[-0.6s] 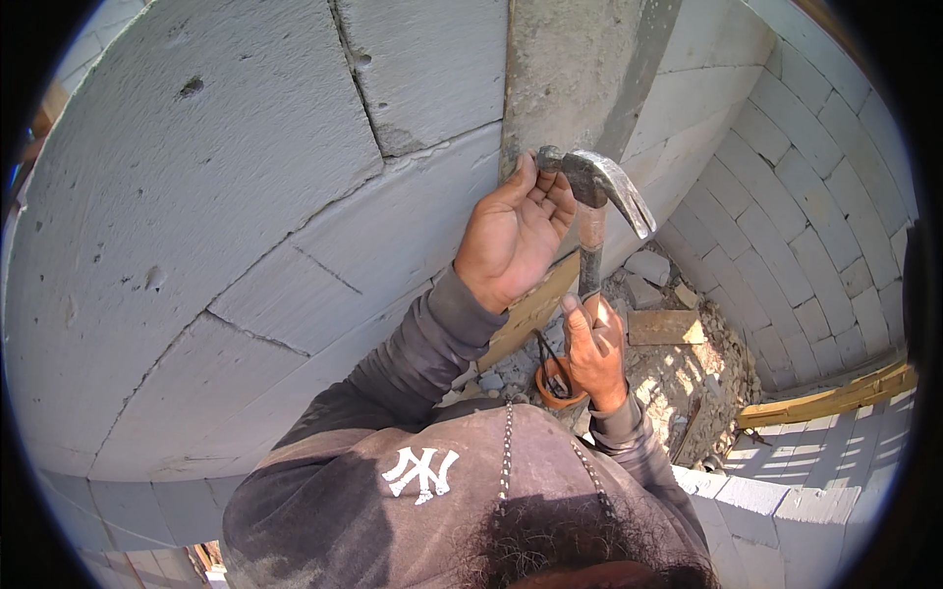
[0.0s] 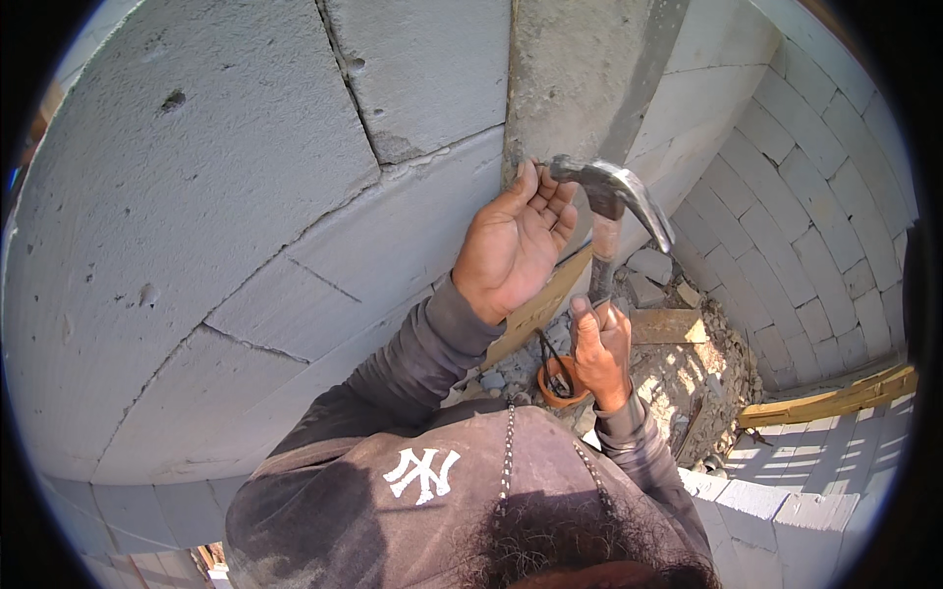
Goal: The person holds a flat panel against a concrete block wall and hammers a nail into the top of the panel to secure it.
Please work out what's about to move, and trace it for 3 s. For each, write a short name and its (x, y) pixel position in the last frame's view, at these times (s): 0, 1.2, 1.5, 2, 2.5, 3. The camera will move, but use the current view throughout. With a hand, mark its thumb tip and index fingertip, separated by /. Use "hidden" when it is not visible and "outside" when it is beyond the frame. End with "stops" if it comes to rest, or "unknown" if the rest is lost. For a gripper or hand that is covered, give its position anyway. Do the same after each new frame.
claw hammer: (606, 236) (614, 231) (617, 229) (571, 222) (549, 233) hidden
left hand: (523, 169)/(541, 171) (507, 237)/(512, 202) (506, 237)/(514, 202) (504, 241)/(516, 208) (493, 239)/(505, 204) (534, 318)/(545, 297)
right hand: (593, 307)/(588, 332) (568, 306)/(554, 334) (567, 305)/(552, 336) (543, 304)/(544, 310) (522, 329)/(530, 322) (539, 477)/(538, 484)

